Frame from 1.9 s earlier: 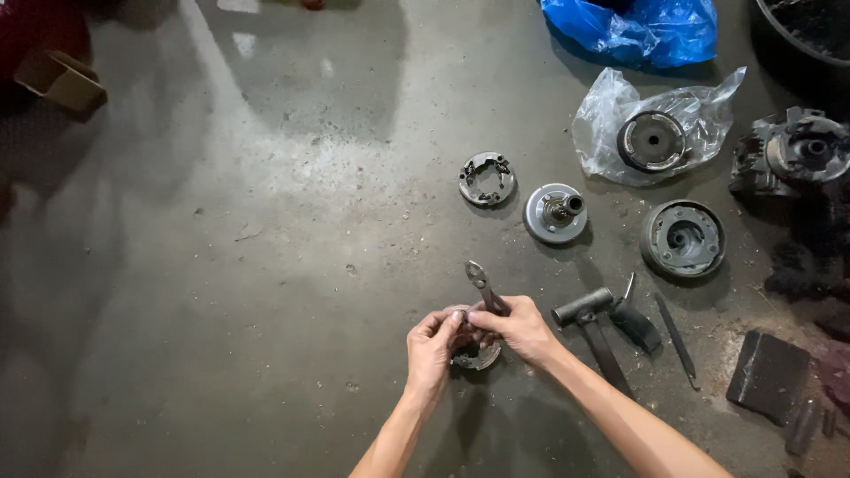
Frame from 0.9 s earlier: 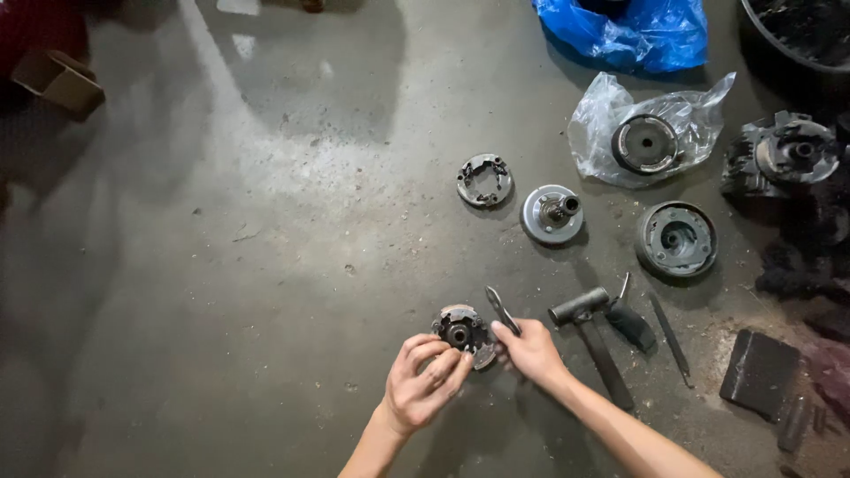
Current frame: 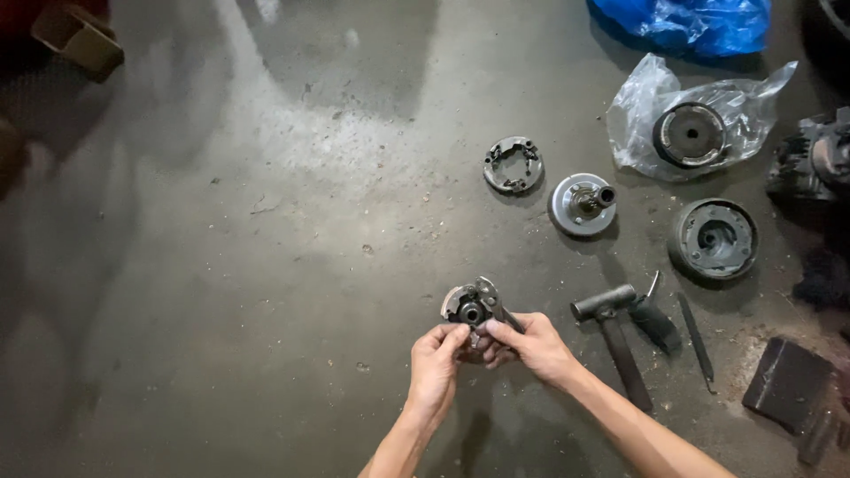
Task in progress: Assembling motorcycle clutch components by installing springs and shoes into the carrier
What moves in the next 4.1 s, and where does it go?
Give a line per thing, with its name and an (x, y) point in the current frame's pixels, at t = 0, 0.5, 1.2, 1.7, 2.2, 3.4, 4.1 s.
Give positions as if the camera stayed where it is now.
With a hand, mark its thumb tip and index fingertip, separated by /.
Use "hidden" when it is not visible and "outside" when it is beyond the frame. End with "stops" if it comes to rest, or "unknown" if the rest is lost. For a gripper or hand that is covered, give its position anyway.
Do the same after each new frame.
metal pliers: (495, 304) (495, 300) (492, 301) (494, 297) (510, 286) (502, 324) (503, 315)
left hand: (461, 331)/(467, 332) (466, 329)/(475, 332) (464, 327)/(469, 332) (462, 328)/(472, 328) (461, 292)/(458, 297) (473, 309)/(479, 298) (477, 308)/(480, 297)
right hand: (493, 326)/(482, 331) (486, 326)/(483, 331) (485, 324)/(479, 331) (488, 325)/(484, 332) (512, 299)/(506, 302) (511, 311)/(506, 329) (507, 303)/(511, 321)

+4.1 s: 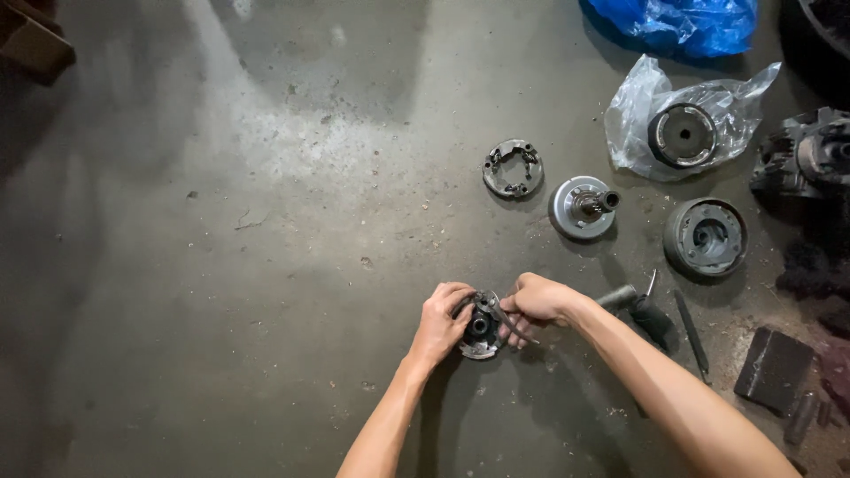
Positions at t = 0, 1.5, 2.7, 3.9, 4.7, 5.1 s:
clutch carrier with silver shoes: (478, 325) (480, 323) (494, 267) stops
metal pliers: (501, 316) (483, 299) hidden (556, 278) stops
ring of worn clutch shoes: (513, 170) (513, 170) (484, 197) (445, 342) (469, 388) (462, 326)
left hand: (472, 306)/(475, 295) (471, 302)/(458, 281) (453, 255)/(443, 239) (435, 323)/(427, 288) (435, 329)/(439, 309) (437, 304)/(440, 287)
right hand: (502, 301)/(506, 319) (494, 293)/(496, 309) (469, 234)/(497, 163) (472, 314)/(463, 295) (476, 317)/(461, 318) (467, 281)/(460, 262)

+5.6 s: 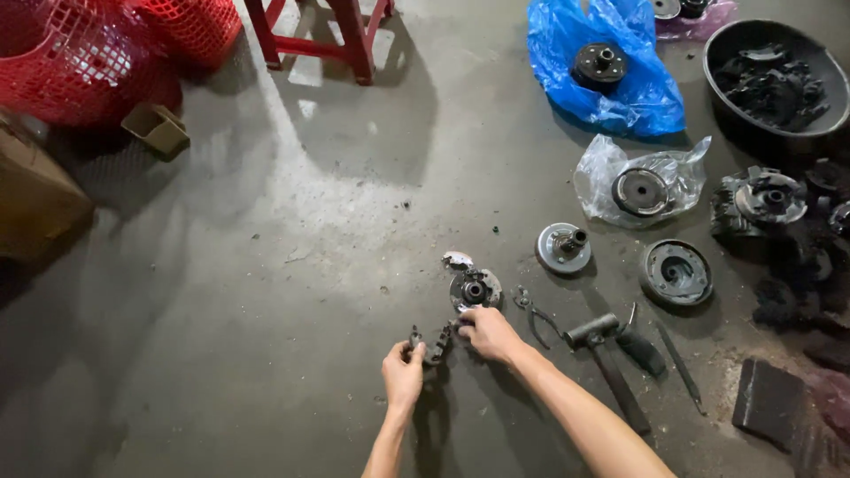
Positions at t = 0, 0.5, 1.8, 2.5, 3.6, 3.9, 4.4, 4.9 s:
dark curved clutch shoe: (440, 345) (435, 347) (407, 353) (407, 353) (395, 347) (409, 349) (404, 340) (407, 342)
dark curved clutch shoe: (414, 345) (417, 338) (420, 427) (432, 395) (472, 388) stops
thin metal rod: hidden hidden hidden (669, 365) (443, 318) (483, 362) (444, 332) (481, 339)
left hand: (420, 349)/(413, 348) (423, 345)/(425, 338) (429, 423)/(434, 402) (445, 393)/(450, 375) (404, 357)/(391, 351) (415, 366)/(413, 351) (409, 348)/(415, 336) (409, 351)/(412, 335)
right hand: (463, 328)/(460, 316) (450, 334)/(445, 325) (663, 346)/(668, 350) (670, 373)/(678, 378) (452, 323)/(455, 321) (429, 341)/(429, 344) (428, 333)/(424, 339) (445, 349)/(434, 341)

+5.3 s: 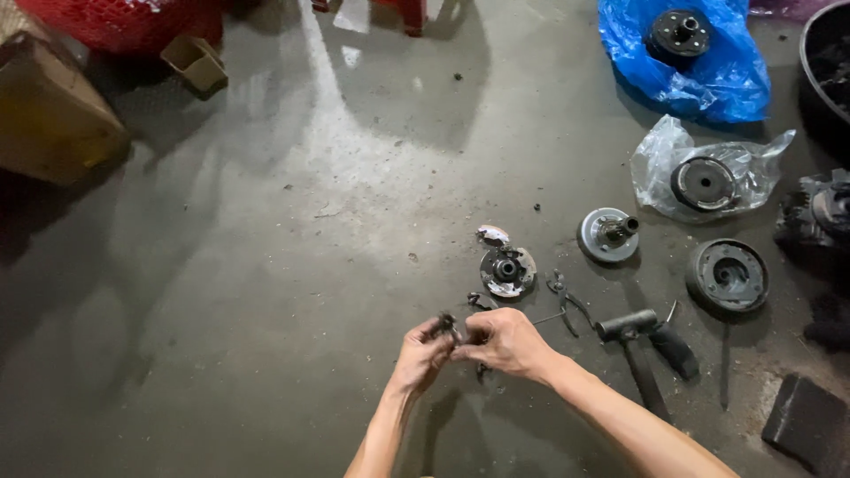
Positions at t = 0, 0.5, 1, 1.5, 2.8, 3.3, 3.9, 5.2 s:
dark curved clutch shoe: (448, 328) (426, 302) stops
dark curved clutch shoe: (479, 300) (479, 300) (468, 309) (461, 306) (469, 309) (463, 316) (423, 287) hidden
thin metal rod: (531, 323) (584, 328) (551, 313) (540, 317) (530, 350) (523, 341) hidden hidden
left hand: (452, 335)/(448, 317) (470, 308)/(478, 297) (474, 316)/(474, 307) (463, 313)/(462, 304) (470, 315)/(468, 309) (464, 314)/(461, 307) (416, 302)/(407, 283) (415, 277)/(414, 213)
right hand: (457, 353)/(480, 343) (537, 328)/(542, 334) (514, 315)/(517, 314) (492, 314)/(491, 313) (494, 320)/(495, 323) (497, 330)/(496, 329) (522, 381)/(526, 358) (505, 235)/(506, 234)

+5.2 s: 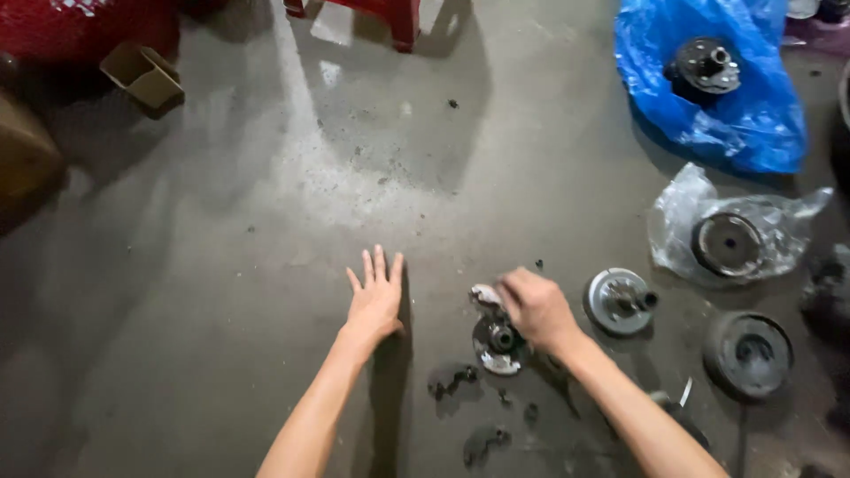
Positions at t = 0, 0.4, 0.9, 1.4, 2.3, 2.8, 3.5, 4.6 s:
clutch carrier with silver shoes: (501, 341) (501, 341) (501, 341) (501, 341) (501, 341) (501, 341) (501, 341) (454, 345)
dark curved clutch shoe: (485, 443) (485, 443) (485, 443) (485, 443) (449, 432) hidden hidden hidden
small black rubber damper: (453, 104) (453, 104) (472, 177) hidden hidden hidden hidden hidden
left hand: (398, 330)/(397, 258) (399, 319)/(408, 271) (397, 315)/(408, 267) (394, 330)/(390, 271) (444, 447)/(435, 413) (435, 384)/(435, 365) (434, 375)/(431, 358) (439, 380)/(453, 338)
right hand: (498, 291)/(500, 290) (474, 140)/(473, 123) (475, 189)/(471, 183) (521, 379)/(519, 362) (475, 421)/(473, 415) (534, 449)/(531, 437) outside (537, 389)/(529, 383)

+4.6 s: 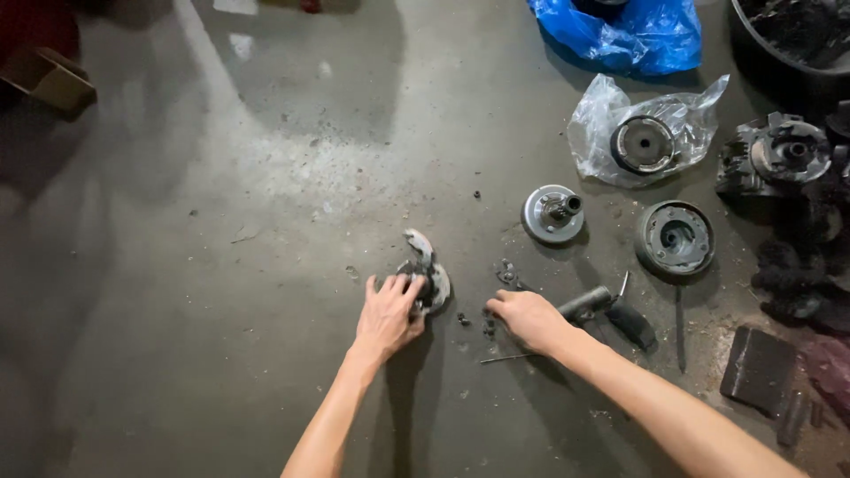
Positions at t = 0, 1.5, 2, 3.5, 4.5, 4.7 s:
clutch carrier with silver shoes: (424, 285) (411, 315) (406, 318) (419, 305) stops
left hand: (415, 319)/(422, 278) (426, 337)/(382, 293) (418, 343)/(380, 295) (432, 333)/(392, 285) stops
right hand: (505, 311)/(497, 308) (416, 301)/(418, 299) (448, 292)/(447, 275) (442, 278)/(464, 271) (428, 287)/(435, 283) (427, 287)/(436, 285)

